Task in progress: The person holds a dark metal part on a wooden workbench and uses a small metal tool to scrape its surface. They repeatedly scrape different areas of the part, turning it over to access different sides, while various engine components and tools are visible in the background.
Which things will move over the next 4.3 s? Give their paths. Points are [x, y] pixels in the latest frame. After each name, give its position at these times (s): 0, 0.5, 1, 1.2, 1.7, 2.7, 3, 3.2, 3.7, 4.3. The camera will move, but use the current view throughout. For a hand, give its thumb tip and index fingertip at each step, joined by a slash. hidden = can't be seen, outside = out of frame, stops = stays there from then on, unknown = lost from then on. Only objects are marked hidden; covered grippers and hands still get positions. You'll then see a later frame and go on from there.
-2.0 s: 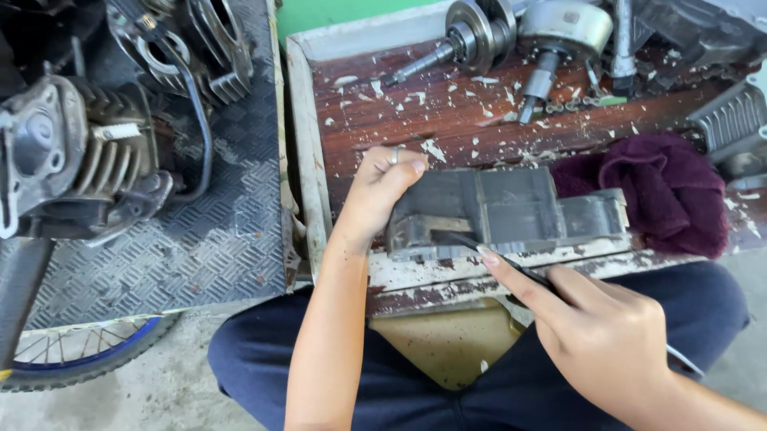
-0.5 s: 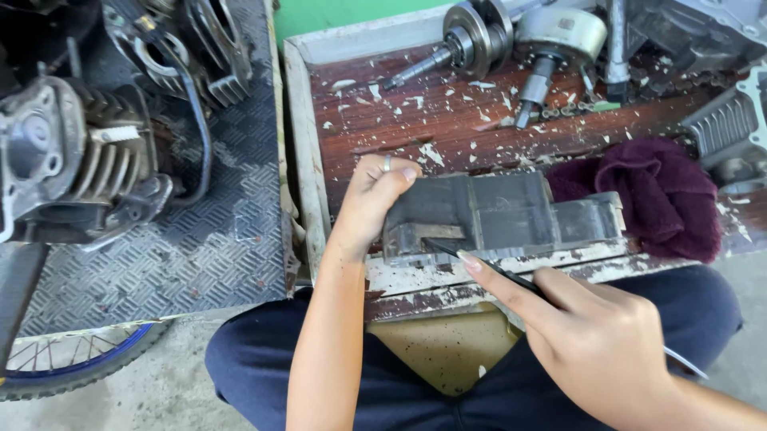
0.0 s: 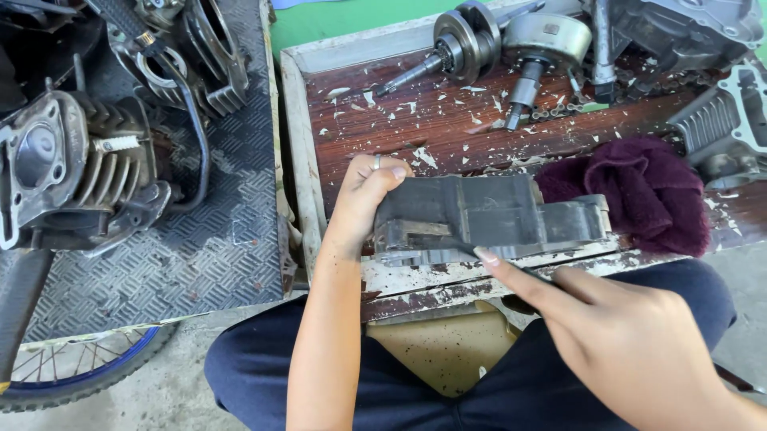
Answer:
thin flat metal scraper blade: [533, 277] [505, 272] [503, 278] [505, 282] [495, 288] [557, 259] [518, 252] [506, 242] [501, 240] [494, 238]
left hand: [396, 177]/[400, 198] [402, 171]/[411, 185] [399, 171]/[404, 189] [396, 174]/[398, 196] [384, 180]/[406, 180] [406, 176]/[390, 197] [407, 175]/[395, 200] [411, 172]/[421, 188] [412, 171]/[405, 197] [414, 166]/[420, 188]
right hand: [561, 306]/[493, 254] [512, 305]/[466, 249] [515, 309]/[463, 252] [521, 316]/[466, 258] [510, 317]/[457, 263] [593, 288]/[518, 251] [605, 295]/[539, 247] [616, 301]/[534, 230] [621, 287]/[529, 228] [607, 253]/[525, 221]

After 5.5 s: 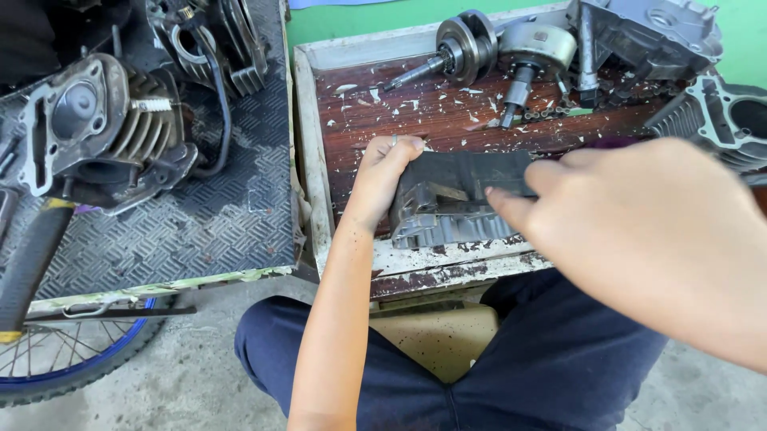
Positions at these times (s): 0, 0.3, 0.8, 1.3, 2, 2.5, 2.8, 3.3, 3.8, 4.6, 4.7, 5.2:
dark metal engine casing: [479, 192] [486, 194] [490, 195] [501, 164] [516, 172] [513, 174] [510, 172] [498, 172] [502, 169] [509, 173] [509, 174] [518, 177]
thin flat metal scraper blade: [475, 206] [488, 201] [501, 194] [537, 195] [455, 232] [501, 216] [505, 211] [499, 214] [508, 218] [516, 217] [512, 217] [518, 215]
left hand: [411, 145]/[420, 147] [415, 148]/[416, 172] [411, 153]/[407, 176] [440, 172]/[439, 139] [438, 157]/[449, 149] [426, 164]/[440, 156] [420, 165]/[435, 157] [415, 168]/[434, 161] [435, 164]/[445, 161] [442, 168]/[450, 161] [441, 167]/[449, 161] [451, 168]/[453, 164]
right hand: [562, 219]/[526, 197] [578, 211]/[538, 186] [612, 206]/[531, 177] [572, 216]/[511, 198] [498, 275]/[467, 241] [528, 246]/[475, 213] [523, 235]/[466, 210] [531, 232]/[465, 209] [533, 233]/[477, 217] [533, 234]/[482, 217] [530, 233]/[479, 215] [529, 230]/[489, 217]

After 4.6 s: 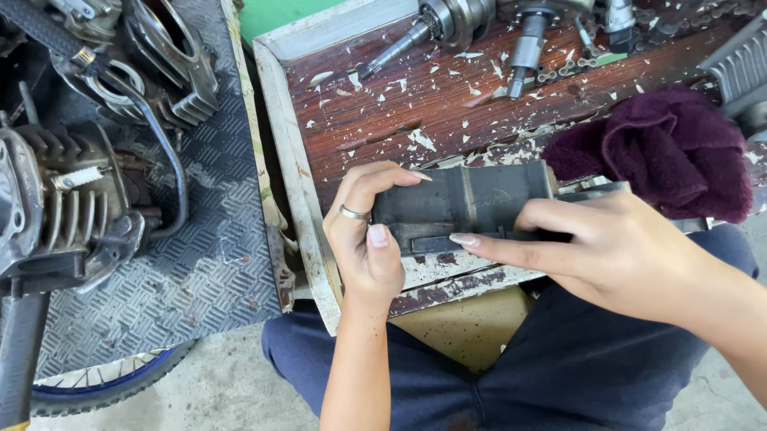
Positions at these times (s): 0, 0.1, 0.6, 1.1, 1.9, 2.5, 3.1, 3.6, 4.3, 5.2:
dark metal engine casing: [491, 201] [492, 202] [506, 201] [499, 204] [503, 202] [497, 203] [499, 207] [507, 211] [468, 218] [455, 222]
thin flat metal scraper blade: [515, 237] [511, 237] [517, 237] [507, 237] [510, 239] [504, 239] [509, 242] [455, 246] [485, 242] [493, 244]
left hand: [386, 219]/[416, 180] [384, 217]/[414, 179] [397, 220]/[422, 181] [389, 219]/[416, 182] [397, 220]/[417, 185] [390, 222]/[413, 187] [388, 224]/[414, 187] [388, 226]/[418, 185] [375, 227]/[405, 186] [379, 220]/[400, 184]
right hand: [541, 255]/[468, 246] [538, 253]/[465, 241] [534, 253]/[476, 247] [539, 256]/[461, 243] [530, 255]/[466, 246] [525, 260]/[460, 249] [566, 266]/[470, 245] [589, 248]/[495, 247] [630, 244]/[518, 225] [651, 232]/[514, 229]

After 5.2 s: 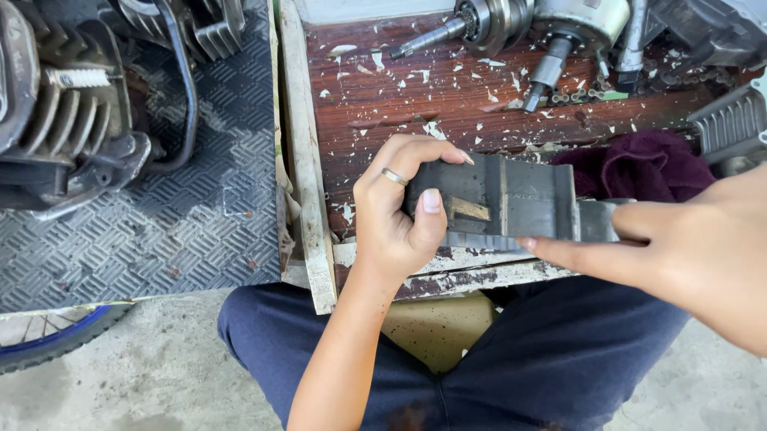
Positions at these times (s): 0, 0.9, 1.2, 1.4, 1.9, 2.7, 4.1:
thin flat metal scraper blade: [503, 243] [501, 220] [501, 219] [513, 236] [634, 214] [611, 217] [511, 220]
right hand: [649, 248]/[529, 230] [651, 228]/[530, 209] [655, 227]/[532, 206] [659, 233]/[536, 221] [662, 240]/[565, 213] [651, 254]/[554, 214] [634, 225]/[545, 210]

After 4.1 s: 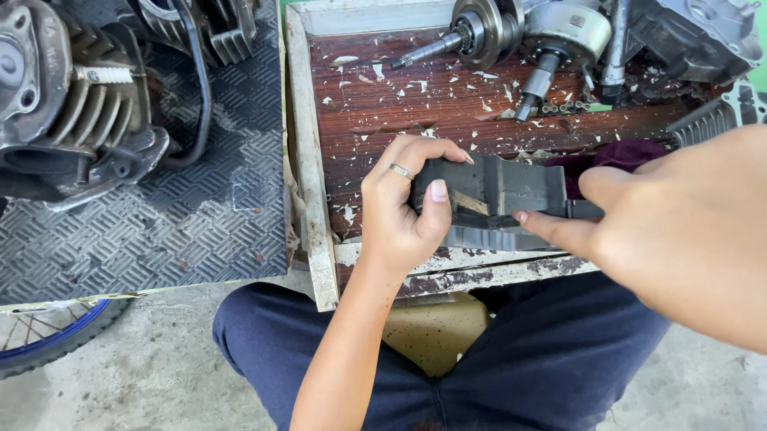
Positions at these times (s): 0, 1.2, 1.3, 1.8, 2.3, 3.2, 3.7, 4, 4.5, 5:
thin flat metal scraper blade: [503, 223] [467, 291] [490, 296] [493, 302] [546, 261] [606, 216] [600, 223] [597, 224] [506, 225] [505, 223]
right hand: [613, 226]/[534, 214] [486, 325]/[442, 278] [508, 325]/[461, 287] [528, 324]/[487, 292] [615, 296]/[570, 258] [627, 253]/[547, 214] [648, 253]/[548, 227] [631, 246]/[542, 216] [594, 244]/[539, 214] [610, 225]/[543, 210]

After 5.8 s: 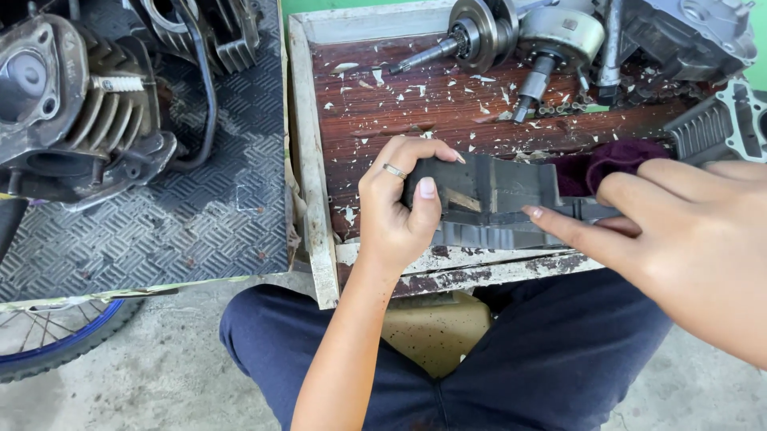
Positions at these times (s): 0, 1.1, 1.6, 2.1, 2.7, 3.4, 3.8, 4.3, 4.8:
dark metal engine casing: [506, 196] [497, 191] [500, 188] [511, 196] [516, 196] [520, 197] [523, 195] [519, 200] [524, 204]
thin flat metal scraper blade: [509, 218] [504, 219] [499, 216] [551, 220] [561, 223] [539, 223] [543, 226] [517, 232] [549, 264]
right hand: [613, 219]/[545, 203] [606, 222]/[539, 205] [597, 217]/[529, 201] [580, 232]/[515, 213] [610, 249]/[526, 222] [587, 256]/[506, 226] [599, 259]/[511, 226] [553, 271]/[486, 234] [597, 302]/[533, 275]

